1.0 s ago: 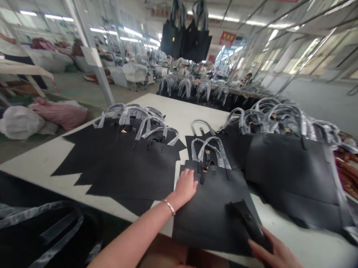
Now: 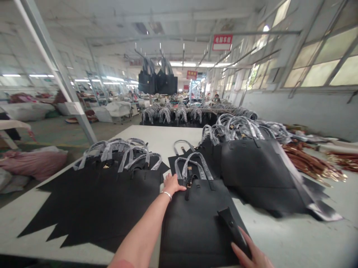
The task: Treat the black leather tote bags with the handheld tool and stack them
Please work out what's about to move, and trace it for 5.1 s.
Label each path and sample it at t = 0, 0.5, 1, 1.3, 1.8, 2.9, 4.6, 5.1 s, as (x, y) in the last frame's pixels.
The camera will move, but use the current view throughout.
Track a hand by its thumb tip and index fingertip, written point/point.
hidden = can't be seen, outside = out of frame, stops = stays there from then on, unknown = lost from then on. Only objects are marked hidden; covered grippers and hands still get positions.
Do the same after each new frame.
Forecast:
black handheld tool with hose: (235, 233) (233, 223) (228, 217) (234, 210) (275, 233) (246, 252) (207, 206) (218, 212)
black leather tote bag with wrapped handles: (199, 220) (207, 241) (209, 244) (202, 235) (183, 220) outside (191, 249) (193, 230)
left hand: (185, 189)/(177, 179) (191, 206)/(193, 201) (191, 209)/(192, 206) (183, 199)/(184, 193) (203, 179)/(203, 180) (205, 236)/(201, 221) (163, 228)/(165, 211) (196, 193)/(197, 196)
right hand: (237, 243)/(237, 228) (230, 228)/(228, 213) (215, 212)/(213, 210) (222, 202)/(222, 196) (261, 221)/(263, 212) (229, 242)/(229, 244) (197, 209)/(199, 195) unknown

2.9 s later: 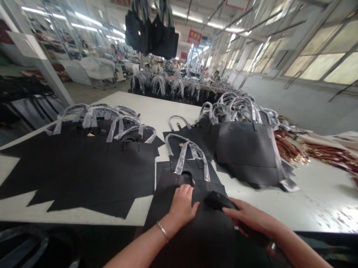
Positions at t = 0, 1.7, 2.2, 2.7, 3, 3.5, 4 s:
black handheld tool with hose: (235, 214) (204, 179) (213, 184) (222, 189) (229, 193) (235, 190) (236, 214)
black leather tote bag with wrapped handles: (190, 227) (187, 213) (188, 198) (192, 203) (197, 208) (191, 211) (192, 219)
left hand: (198, 202)/(195, 191) (160, 196)/(162, 182) (192, 167)/(193, 170) (203, 174)/(203, 170) (209, 180)/(212, 178) (207, 188)/(215, 189) (208, 192)/(207, 191)
right hand: (222, 208)/(220, 208) (195, 181)/(197, 169) unknown

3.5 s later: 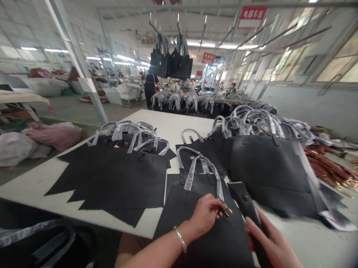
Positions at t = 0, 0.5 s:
black handheld tool with hose: (249, 214) (251, 246)
black leather tote bag with wrapped handles: (199, 231) (199, 240)
left hand: (217, 208)/(226, 210) (218, 212)/(217, 212)
right hand: (245, 219)/(246, 204) (254, 254)/(247, 236)

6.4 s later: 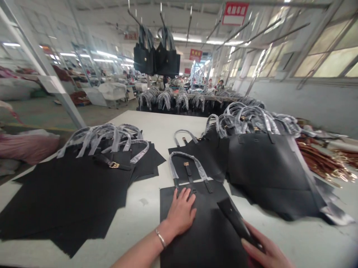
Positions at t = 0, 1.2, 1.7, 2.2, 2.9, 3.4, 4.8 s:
black handheld tool with hose: (239, 224) (255, 214) (251, 213) (245, 223) (220, 221) (226, 212) (178, 214)
left hand: (197, 211)/(197, 198) (196, 206)/(195, 211) (192, 198)/(191, 205) (196, 205)/(195, 212) (185, 209)/(190, 197) (185, 205)/(181, 193) (174, 234)/(179, 227)
right hand: (241, 237)/(238, 220) (245, 204)/(246, 211) (241, 202)/(244, 210) (240, 221)/(235, 216) (212, 220)/(213, 224) (215, 207)/(213, 200) (166, 210)/(171, 216)

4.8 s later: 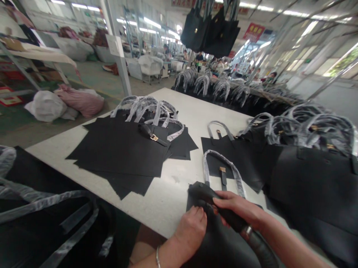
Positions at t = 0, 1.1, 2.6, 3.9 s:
black handheld tool with hose: (221, 207) outside outside outside
black leather tote bag with wrapped handles: (227, 234) (233, 255) hidden (259, 260)
left hand: (202, 218)/(207, 214) (215, 188)/(212, 185) unknown
right hand: (210, 199)/(211, 205) outside outside (309, 251)/(300, 250)

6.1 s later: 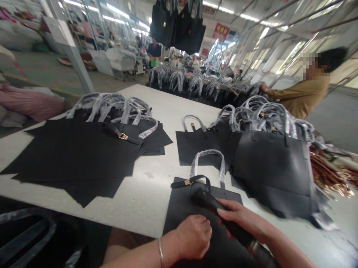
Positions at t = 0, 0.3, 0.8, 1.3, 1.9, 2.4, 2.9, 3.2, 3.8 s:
black handheld tool with hose: (224, 216) (216, 215) (211, 214) (218, 203) (235, 218) (235, 220) (234, 222) (234, 223) (236, 225)
right hand: (215, 210)/(207, 203) (210, 215)/(202, 204) (205, 211)/(197, 203) (218, 210)/(214, 193) (239, 228)/(230, 206) unknown

